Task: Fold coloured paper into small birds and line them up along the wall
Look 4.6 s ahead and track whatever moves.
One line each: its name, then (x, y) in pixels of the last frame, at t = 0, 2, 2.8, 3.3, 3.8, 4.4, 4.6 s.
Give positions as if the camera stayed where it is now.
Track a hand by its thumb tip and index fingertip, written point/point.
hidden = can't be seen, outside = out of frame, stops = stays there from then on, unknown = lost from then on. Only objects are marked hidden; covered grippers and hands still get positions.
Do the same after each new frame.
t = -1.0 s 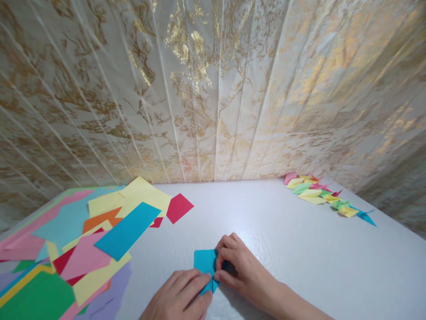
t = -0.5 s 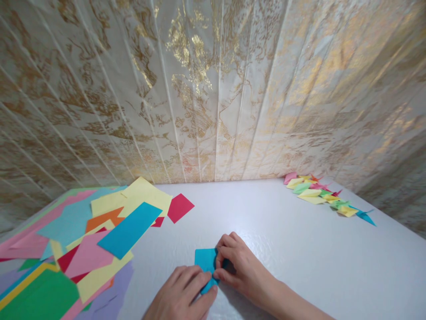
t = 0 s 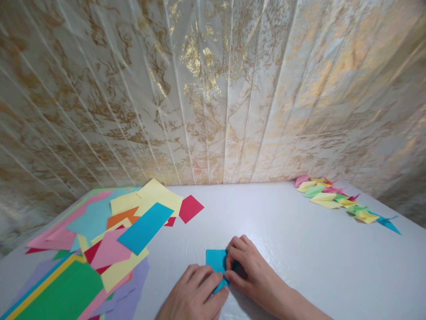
right hand: (228, 274)/(229, 274) (230, 296)/(228, 293) (236, 293)/(227, 295) (238, 296)/(229, 296) (238, 297)/(227, 293) (235, 302)/(227, 295) (232, 308)/(222, 291)

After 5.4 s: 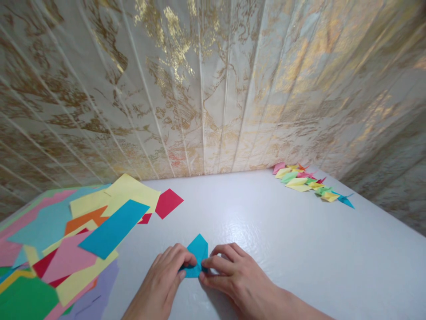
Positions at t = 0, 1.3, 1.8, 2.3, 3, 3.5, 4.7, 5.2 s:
blue origami paper bird: (196, 255) (201, 259) (200, 260) (200, 260) (204, 262) (204, 261) (200, 265) (200, 262)
left hand: (186, 267)/(194, 272) (194, 271)/(199, 280) (188, 279)/(207, 277) (185, 281)/(207, 277) (197, 270)/(204, 272) (198, 264)/(204, 273) (190, 280)/(202, 272) (191, 270)/(200, 266)
right hand: (211, 293)/(200, 283) (206, 266)/(206, 265) (206, 266)/(209, 263) (208, 271)/(211, 269) (210, 268)/(210, 265) (210, 264)/(213, 266) (208, 266)/(205, 270) (208, 266)/(207, 272)

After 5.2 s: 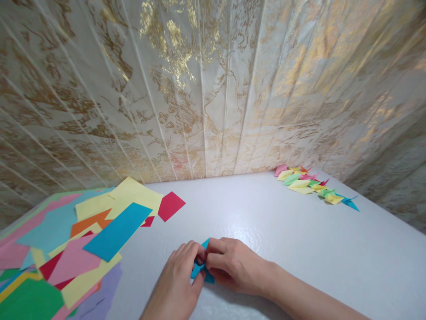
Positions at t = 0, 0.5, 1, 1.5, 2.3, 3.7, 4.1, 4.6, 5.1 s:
blue origami paper bird: (202, 265) (206, 257) (204, 256) (205, 256) (213, 258) (213, 256) (209, 250) (204, 240) (203, 243)
left hand: (193, 274)/(202, 270) (199, 277)/(207, 276) (193, 254)/(198, 263) (197, 246)/(190, 259) (208, 257)/(206, 266) (203, 249)/(200, 263) (199, 243)/(192, 266) (196, 237)/(190, 259) (195, 237)/(187, 261)
right hand: (210, 269)/(209, 275) (222, 269)/(209, 271) (206, 261)/(209, 262) (219, 227)/(216, 233) (208, 256)/(203, 254) (197, 259)/(209, 256) (203, 245)/(214, 248) (200, 244)/(202, 229) (201, 241)/(202, 234)

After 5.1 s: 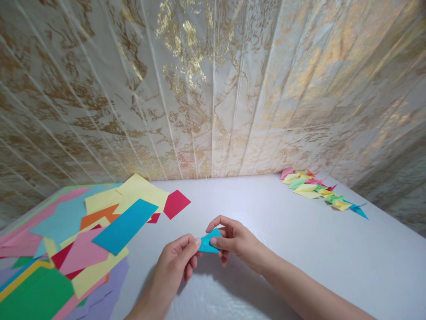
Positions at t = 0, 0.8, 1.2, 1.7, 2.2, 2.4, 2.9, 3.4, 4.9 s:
blue origami paper bird: (210, 242) (207, 247) (211, 251) (216, 251) (216, 252) (217, 255) (217, 254) (209, 238) (218, 252)
left hand: (202, 236)/(193, 259) (205, 242)/(203, 263) (209, 246)/(208, 268) (208, 248)/(208, 272) (210, 253)/(209, 273) (208, 253)/(206, 278) (209, 257)/(204, 281) (198, 239)/(193, 262) (214, 256)/(210, 269)
right hand: (209, 240)/(208, 233) (206, 250)/(209, 254) (209, 247)/(212, 251) (209, 246)/(215, 252) (209, 245)/(217, 252) (209, 249)/(215, 252) (208, 267)/(215, 261) (224, 220)/(225, 217) (211, 256)/(208, 259)

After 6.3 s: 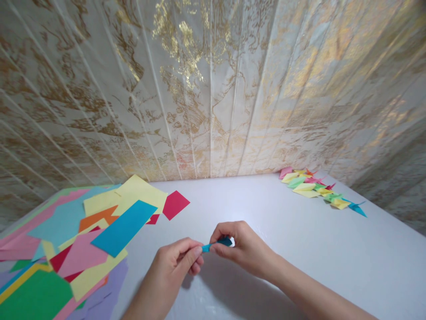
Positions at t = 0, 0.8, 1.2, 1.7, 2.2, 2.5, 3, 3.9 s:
blue origami paper bird: (213, 246) (213, 249) (204, 241) (222, 247) (230, 253) (213, 232) (215, 230) (208, 238)
left hand: (203, 246)/(204, 261) (212, 253)/(211, 269) (204, 248)/(201, 269) (207, 255)/(210, 271) (205, 262)/(207, 283) (191, 243)/(192, 265) (202, 243)/(206, 239) (203, 241)/(196, 244)
right hand: (212, 250)/(210, 253) (204, 258)/(211, 254) (234, 211)/(239, 218) (214, 248)/(216, 252) (209, 260)/(214, 260) (241, 208)/(247, 214) (215, 230)/(219, 234) (211, 230)/(213, 231)

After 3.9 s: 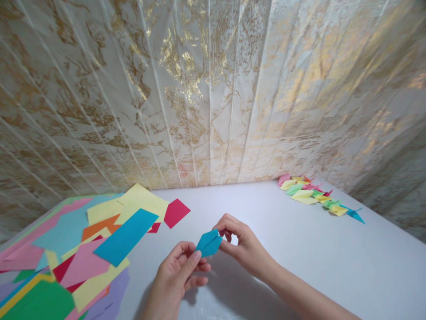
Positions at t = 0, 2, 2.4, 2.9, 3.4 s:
blue origami paper bird: (208, 244) (308, 205) (312, 205) (317, 207) (317, 207)
left hand: (204, 248)/(197, 252) (220, 273)/(218, 279) (219, 274)/(217, 278) (128, 237)/(115, 229) unknown
right hand: (212, 237)/(214, 239) (308, 205)/(302, 204) (309, 213)/(307, 216) (257, 224)/(253, 227) (233, 236)/(224, 237)

